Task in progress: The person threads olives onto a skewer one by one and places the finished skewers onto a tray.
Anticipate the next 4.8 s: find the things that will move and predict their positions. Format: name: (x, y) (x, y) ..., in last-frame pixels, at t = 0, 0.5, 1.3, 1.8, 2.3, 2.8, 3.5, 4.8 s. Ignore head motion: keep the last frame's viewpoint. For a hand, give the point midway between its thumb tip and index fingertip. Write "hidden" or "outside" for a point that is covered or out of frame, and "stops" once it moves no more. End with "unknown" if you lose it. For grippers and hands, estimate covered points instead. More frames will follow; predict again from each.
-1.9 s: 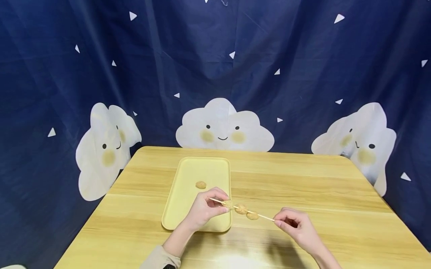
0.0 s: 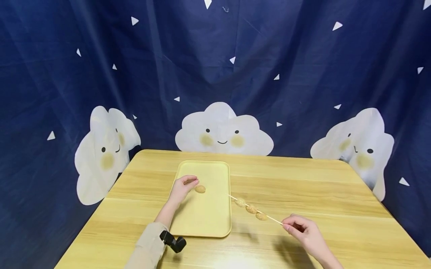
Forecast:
tan olive: (240, 203) (240, 202) (243, 204) (243, 205) (241, 206) (240, 206) (239, 210) (235, 212)
tan olive: (200, 189) (200, 189) (202, 191) (203, 190) (213, 195) (216, 198) (217, 199) (219, 202)
left hand: (196, 180) (196, 183) (202, 191) (204, 192) (214, 197) (218, 198) (217, 199) (218, 203)

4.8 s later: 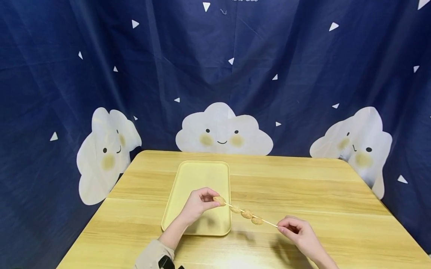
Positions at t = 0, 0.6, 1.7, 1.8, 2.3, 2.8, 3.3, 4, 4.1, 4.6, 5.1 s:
wooden skewer with olives: (252, 216) (249, 215) (244, 217) (242, 216) (232, 210) (219, 197) (210, 188) (205, 191) stops
tan olive: (235, 210) (232, 209) (228, 208) (227, 207) (219, 199) (208, 185) (205, 175) (206, 180) stops
tan olive: (219, 200) (220, 201) (216, 200) (216, 199) (209, 191) (200, 177) (201, 167) (206, 174) stops
left hand: (218, 202) (219, 203) (216, 202) (215, 200) (207, 190) (190, 182) (169, 195) (169, 213) stops
right hand: (278, 230) (276, 229) (269, 229) (268, 229) (255, 229) (237, 217) (218, 210) (203, 210) (202, 211) stops

